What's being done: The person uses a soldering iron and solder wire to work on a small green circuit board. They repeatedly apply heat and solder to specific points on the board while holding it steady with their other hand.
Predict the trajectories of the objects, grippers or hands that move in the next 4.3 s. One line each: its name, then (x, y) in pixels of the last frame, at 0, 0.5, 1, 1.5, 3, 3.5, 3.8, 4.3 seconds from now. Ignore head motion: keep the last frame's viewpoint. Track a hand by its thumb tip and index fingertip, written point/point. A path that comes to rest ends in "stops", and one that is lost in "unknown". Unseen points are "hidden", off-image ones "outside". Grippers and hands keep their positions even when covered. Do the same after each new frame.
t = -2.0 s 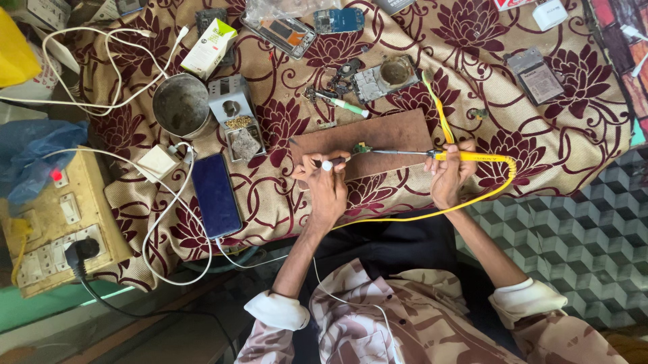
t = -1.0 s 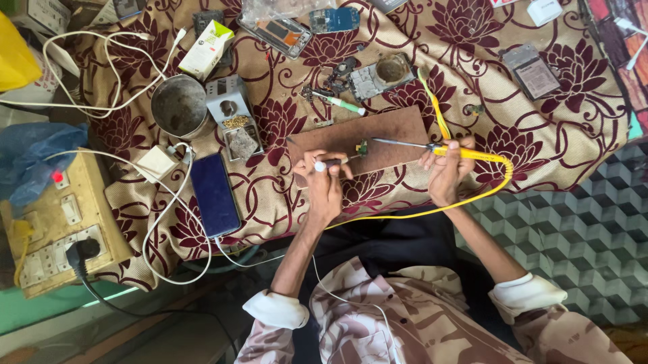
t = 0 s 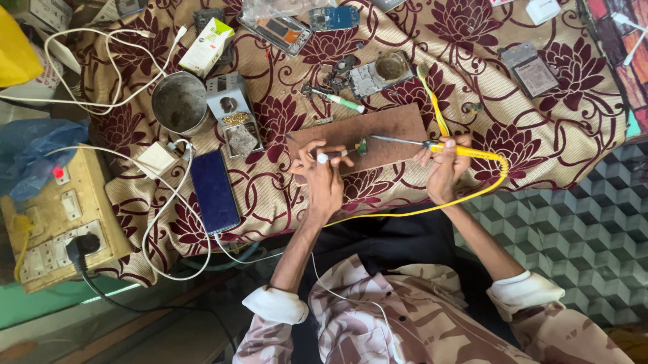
yellow soldering iron: (436, 148) (439, 149) (436, 153) (434, 160) (442, 156) (431, 161) stops
left hand: (331, 160)/(339, 152) (333, 162)/(338, 156) (337, 164)/(344, 153) (339, 174)/(350, 155) (341, 164)/(346, 160) (339, 165)/(345, 161) (337, 165)/(346, 160) (335, 169)/(344, 159)
right hand: (451, 142)/(444, 144) (456, 144)/(447, 143) (452, 148)/(445, 149) (444, 154)/(445, 157) (459, 147)/(451, 149) (443, 155)/(440, 156) (447, 155)/(441, 157) (449, 157)/(442, 159)

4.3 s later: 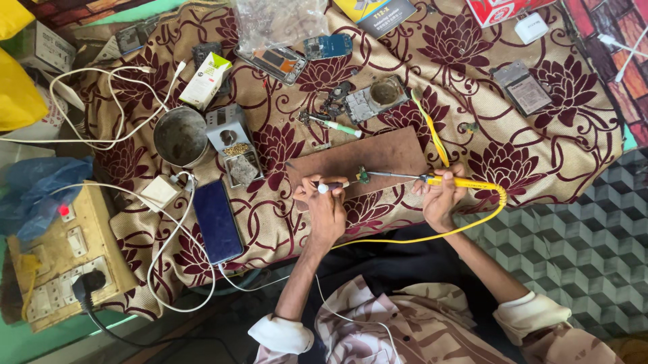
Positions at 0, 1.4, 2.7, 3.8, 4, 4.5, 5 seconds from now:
yellow soldering iron: (433, 180) (432, 177) (434, 178) (433, 176) (430, 176) (426, 176) (437, 114)
right hand: (449, 174)/(442, 175) (443, 170)/(442, 174) (448, 171)/(443, 174) (444, 169)/(443, 173) (443, 168)/(440, 172) (436, 168)/(437, 174) (448, 108)/(446, 115)

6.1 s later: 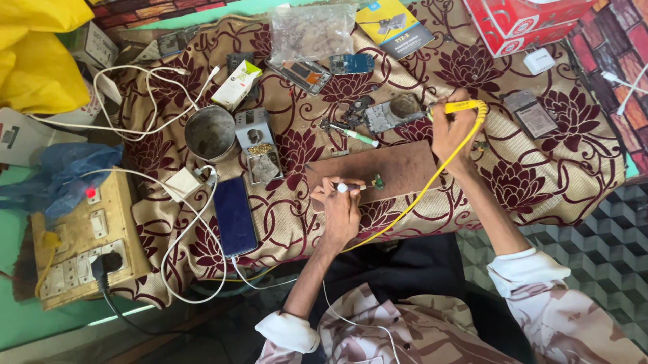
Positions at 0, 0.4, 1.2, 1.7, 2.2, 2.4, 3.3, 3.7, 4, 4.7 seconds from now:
yellow soldering iron: (441, 110) (436, 102) (463, 158) (442, 191) stops
right hand: (439, 102)/(444, 113) (436, 91)/(441, 102) (483, 155)/(472, 159) (451, 187)/(445, 187) stops

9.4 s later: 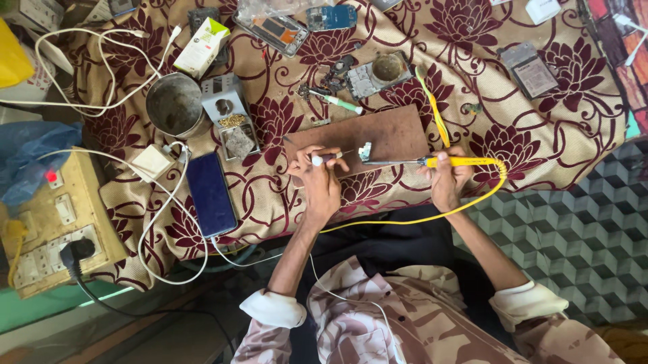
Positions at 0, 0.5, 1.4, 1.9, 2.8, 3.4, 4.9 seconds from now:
yellow soldering iron: (431, 162) (434, 161) (446, 159) (443, 157) (436, 161) (431, 163) (438, 159)
right hand: (442, 154)/(439, 158) (446, 153)/(444, 158) (463, 151)/(458, 155) (459, 152)/(454, 153) (449, 153)/(448, 158) (444, 157)/(442, 161) (454, 154)/(447, 156)

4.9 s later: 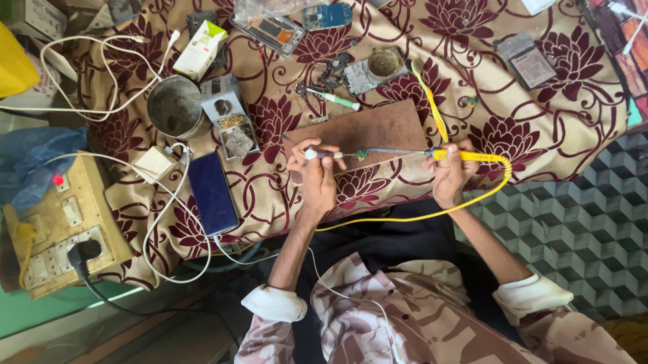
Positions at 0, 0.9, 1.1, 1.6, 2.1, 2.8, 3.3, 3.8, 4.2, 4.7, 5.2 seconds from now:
left hand: (327, 152)/(341, 149) (331, 154)/(335, 157) (331, 154)/(335, 152) (331, 157)/(334, 147) (328, 160)/(333, 155) (334, 164)/(339, 156) (334, 169)/(340, 156) (335, 169)/(343, 153) (336, 165)/(341, 156) (336, 164)/(341, 153) (337, 170)/(343, 157)

